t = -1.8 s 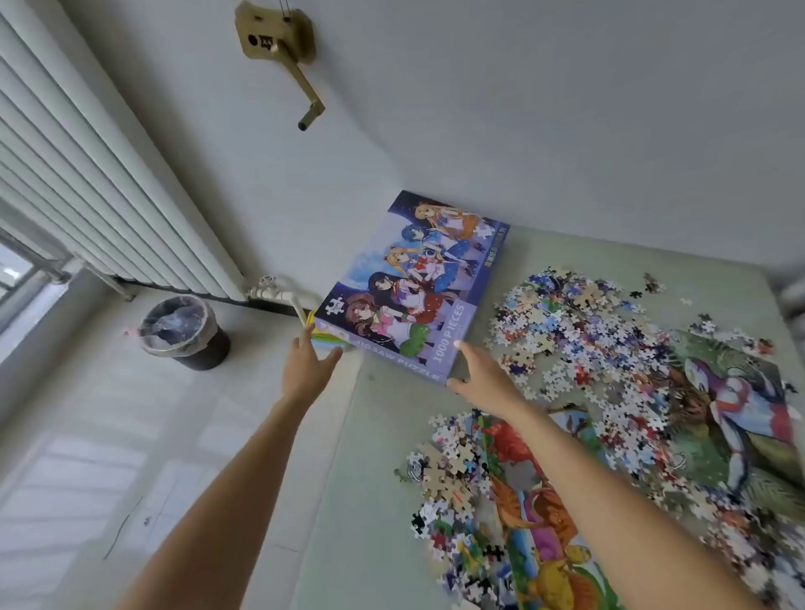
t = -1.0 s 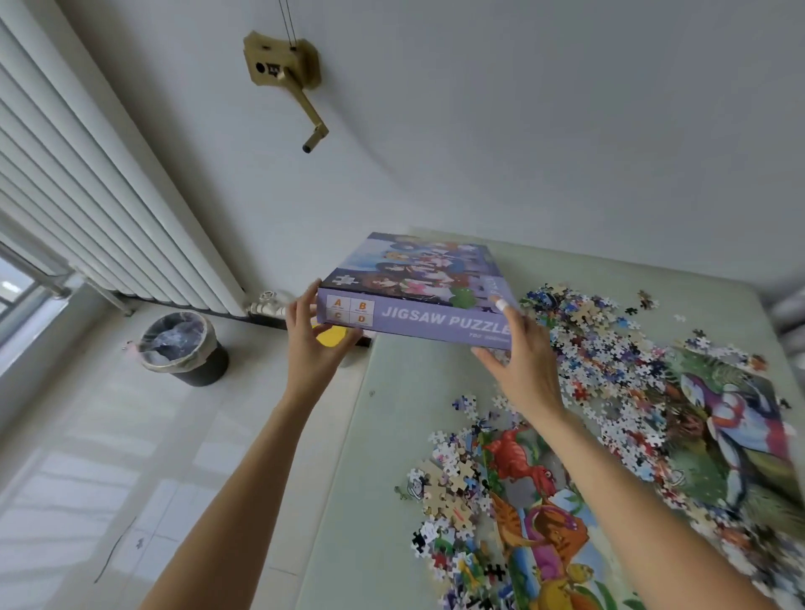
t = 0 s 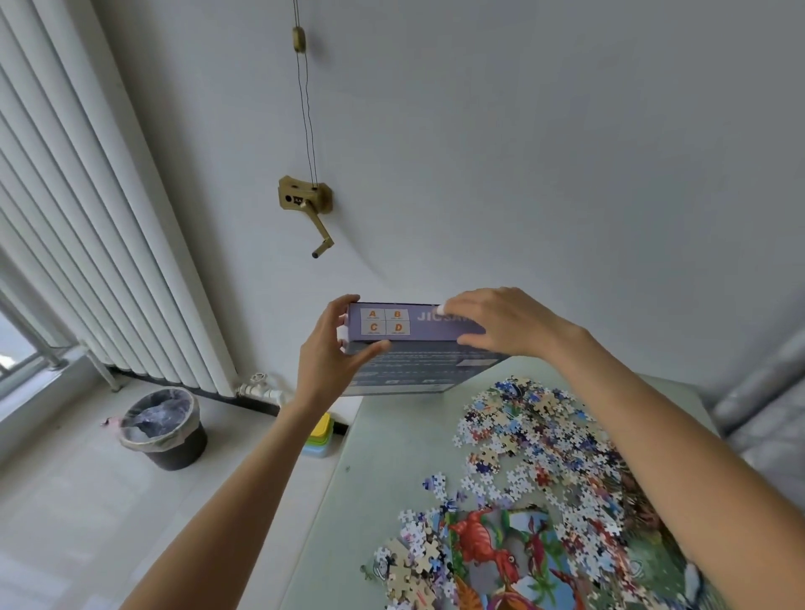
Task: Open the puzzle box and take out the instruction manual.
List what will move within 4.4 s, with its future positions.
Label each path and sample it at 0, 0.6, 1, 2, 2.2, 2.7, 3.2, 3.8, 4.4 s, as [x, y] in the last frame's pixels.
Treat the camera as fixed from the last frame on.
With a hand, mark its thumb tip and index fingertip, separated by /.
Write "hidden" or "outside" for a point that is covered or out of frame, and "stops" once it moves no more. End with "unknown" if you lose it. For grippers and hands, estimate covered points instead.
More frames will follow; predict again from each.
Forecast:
purple jigsaw puzzle box: [421, 350] [415, 362] [415, 359] [406, 357] [401, 359] [403, 353] [403, 357] [396, 353] [391, 349]
left hand: [389, 341]/[357, 297] [381, 357]/[358, 318] [375, 353]/[358, 312] [344, 342]/[323, 294] [346, 332]/[312, 277] [351, 277]/[313, 263] [301, 282]/[301, 267] [342, 307]/[313, 267] [339, 324]/[311, 276]
right hand: [455, 335]/[436, 306] [441, 341]/[428, 314] [437, 341]/[422, 309] [422, 266]/[406, 260] [469, 234]/[471, 224] [468, 265]/[484, 238] [503, 273]/[489, 263] [481, 264]/[471, 257] [460, 275]/[469, 257]

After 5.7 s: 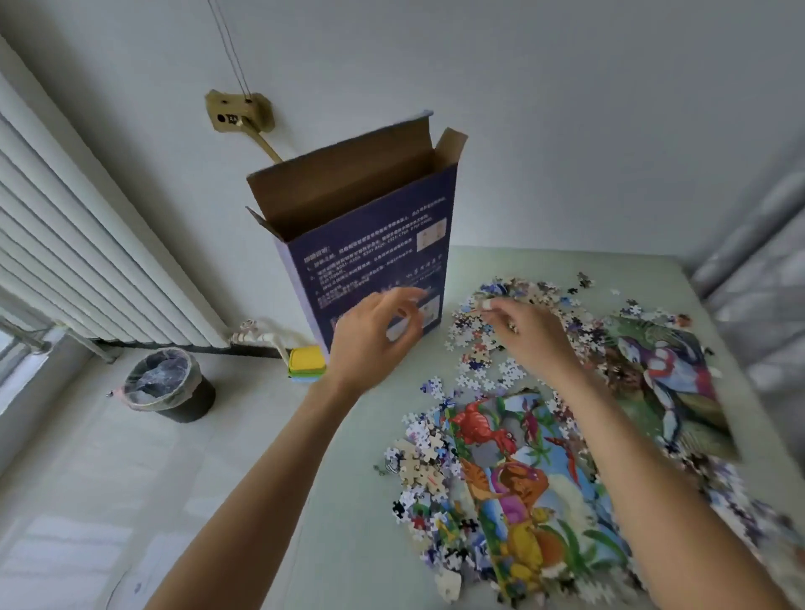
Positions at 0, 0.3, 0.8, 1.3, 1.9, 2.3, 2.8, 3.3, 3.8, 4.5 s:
colorful dinosaur picture sheet: [528, 491] [528, 491] [528, 491] [531, 470] [478, 468] [462, 451] hidden hidden hidden hidden
green Ultraman picture sheet: [667, 384] [667, 384] [667, 384] [659, 383] [557, 439] [531, 442] [529, 397] [515, 314] [429, 86] [375, 134]
left hand: [418, 310]/[421, 293] [495, 416]/[485, 389] [503, 467]/[456, 430] [498, 455]/[490, 454] [484, 443]/[455, 430] [503, 456]/[459, 424] [480, 406]/[478, 381] [452, 344]/[450, 332] [329, 87]/[335, 88] [291, 160]/[290, 176]
right hand: [488, 312]/[482, 307] [579, 457]/[579, 441] [614, 444]/[606, 409] [636, 422]/[632, 417] [562, 483]/[544, 474] [549, 457]/[548, 424] [571, 387]/[567, 384] [571, 305]/[569, 318] [543, 10]/[535, 9] [438, 67]/[432, 76]

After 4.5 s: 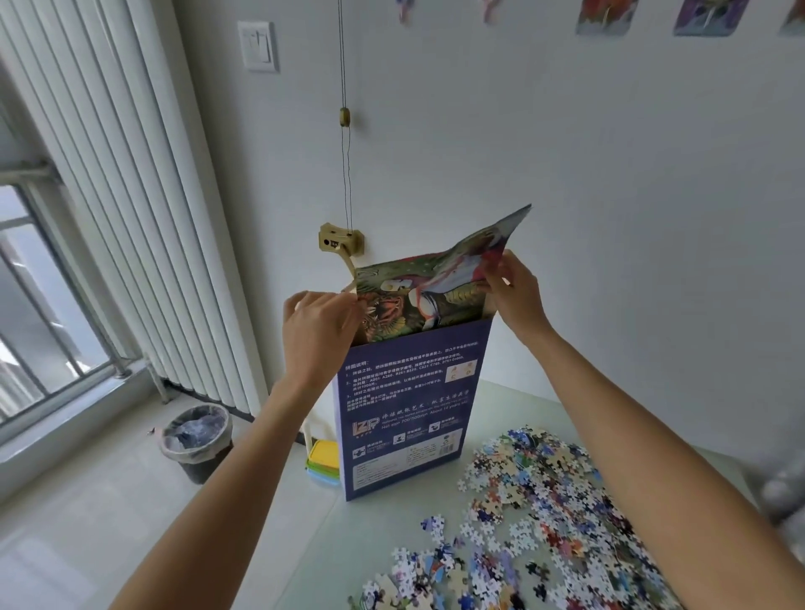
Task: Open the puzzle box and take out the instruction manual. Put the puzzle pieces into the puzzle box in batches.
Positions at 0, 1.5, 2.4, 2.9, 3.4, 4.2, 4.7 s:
left hand: [359, 301]/[356, 309] [362, 365]/[333, 320] [344, 360]/[316, 324] [434, 557]/[438, 530] outside outside/[453, 566] outside/[461, 584]
right hand: [483, 259]/[480, 262] [419, 352]/[414, 333] [418, 349]/[413, 327] outside/[531, 591] outside outside/[506, 586] outside/[494, 587]

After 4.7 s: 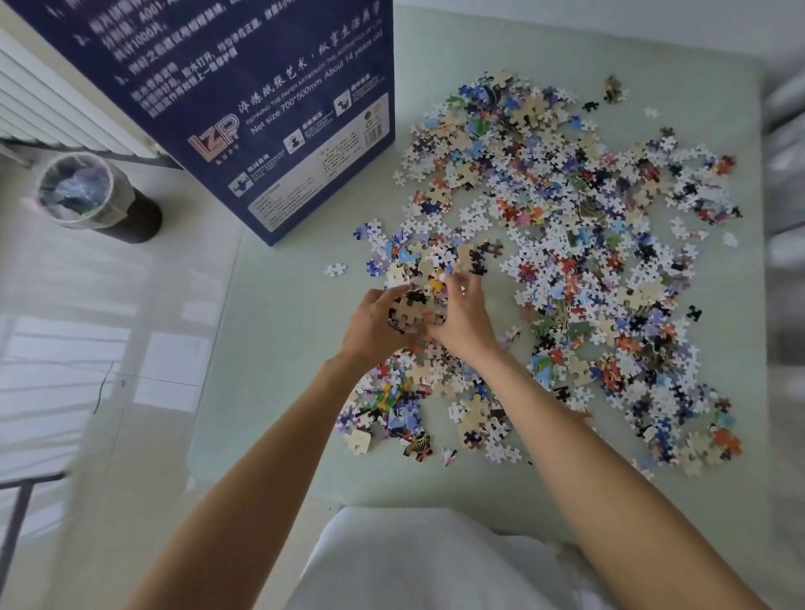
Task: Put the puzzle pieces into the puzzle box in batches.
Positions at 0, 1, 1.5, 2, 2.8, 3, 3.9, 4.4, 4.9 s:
handful of puzzle pieces: [402, 312] [384, 308] [380, 299] [327, 91] outside hidden hidden hidden hidden
handful of puzzle pieces: [438, 302] [444, 295] [467, 290] [511, 142] outside outside hidden hidden hidden
left hand: [418, 334]/[406, 284] [389, 316]/[392, 295] [383, 303]/[386, 286] [333, 108]/[345, 44] outside outside outside [387, 248]/[388, 211] [400, 431]/[362, 346]
right hand: [420, 322]/[442, 276] [431, 301]/[449, 288] [455, 289]/[481, 266] [483, 157]/[500, 92] outside outside outside [474, 284]/[468, 256] [433, 401]/[450, 335]

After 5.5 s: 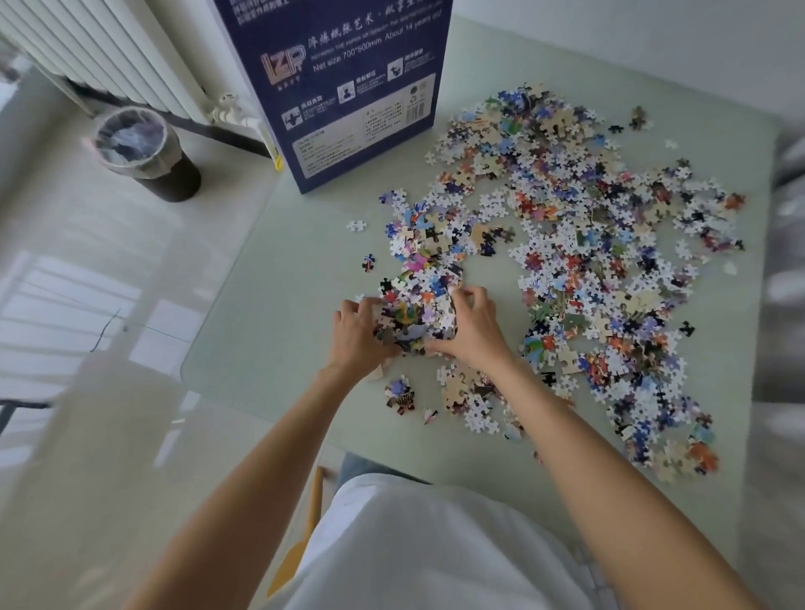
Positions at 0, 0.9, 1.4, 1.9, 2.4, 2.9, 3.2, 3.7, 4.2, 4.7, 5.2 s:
handful of puzzle pieces: [392, 327] [389, 304] [383, 301] [371, 288] [383, 277] [374, 285] [370, 284] [367, 272] hidden outside hidden
handful of puzzle pieces: [439, 321] [426, 313] [419, 309] [454, 302] [456, 308] [428, 309] [437, 307] [452, 303] [533, 19] outside outside
left hand: [399, 346]/[382, 298] [398, 323]/[389, 291] [396, 318]/[392, 295] [381, 307]/[378, 284] [389, 299]/[385, 276] [388, 304]/[383, 283] [389, 306]/[384, 286] [385, 299]/[382, 276] outside outside outside
right hand: [421, 340]/[449, 288] [413, 338]/[428, 282] [406, 325]/[421, 298] [437, 308]/[455, 300] [436, 332]/[462, 291] [411, 326]/[439, 295] [394, 335]/[428, 304] [430, 305]/[444, 293] [493, 39]/[515, 7] outside outside

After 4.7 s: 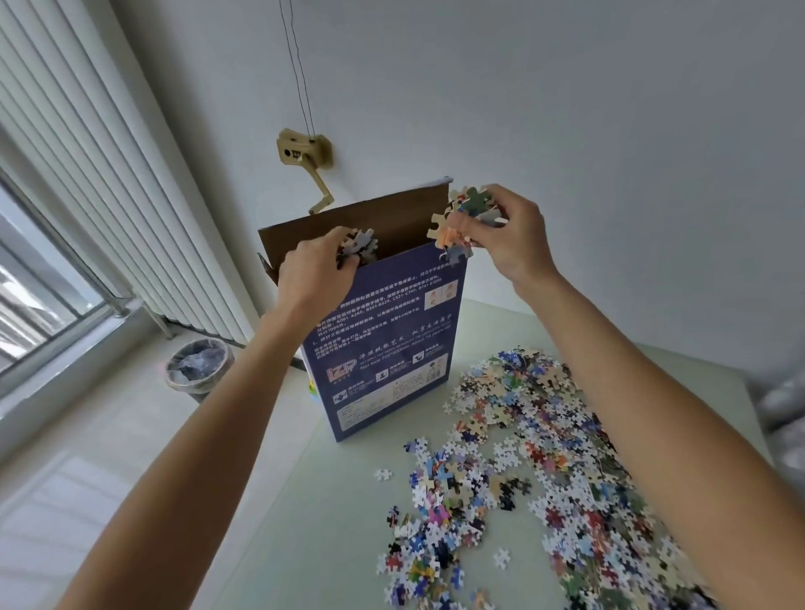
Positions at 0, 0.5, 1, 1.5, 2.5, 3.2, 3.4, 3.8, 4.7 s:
handful of puzzle pieces: [463, 220] [386, 237] hidden hidden hidden hidden hidden hidden hidden
handful of puzzle pieces: hidden hidden hidden [417, 494] [434, 508] [431, 514] [429, 504] [436, 501] [436, 483]
handful of puzzle pieces: hidden hidden hidden [457, 485] [455, 507] [455, 523] [457, 518] [465, 516] [496, 500]
left hand: [354, 253]/[351, 226] [367, 261]/[363, 248] [363, 258]/[363, 249] [377, 296]/[376, 278] [442, 553]/[438, 467] [436, 528]/[437, 499] [429, 510]/[433, 495] [440, 510]/[438, 489] [437, 489]/[435, 478]
right hand: [449, 213]/[461, 205] [375, 245]/[372, 236] [380, 240]/[377, 236] [429, 311]/[425, 296] [443, 531]/[456, 473] [444, 536]/[454, 503] [450, 527]/[453, 501] [457, 521]/[466, 502] [479, 509]/[490, 481]

